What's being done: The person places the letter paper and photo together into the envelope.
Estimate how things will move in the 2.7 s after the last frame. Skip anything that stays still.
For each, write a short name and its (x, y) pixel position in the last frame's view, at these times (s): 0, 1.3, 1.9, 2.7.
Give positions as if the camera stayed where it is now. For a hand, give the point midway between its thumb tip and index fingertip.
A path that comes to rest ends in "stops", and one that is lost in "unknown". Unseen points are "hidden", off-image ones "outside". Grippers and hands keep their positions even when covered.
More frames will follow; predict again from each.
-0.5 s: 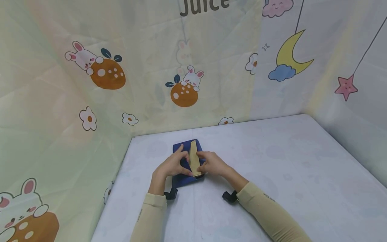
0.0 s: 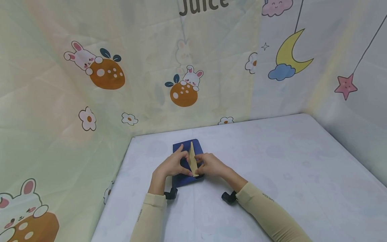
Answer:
right hand: (195, 167) (193, 168) (191, 167) (197, 158)

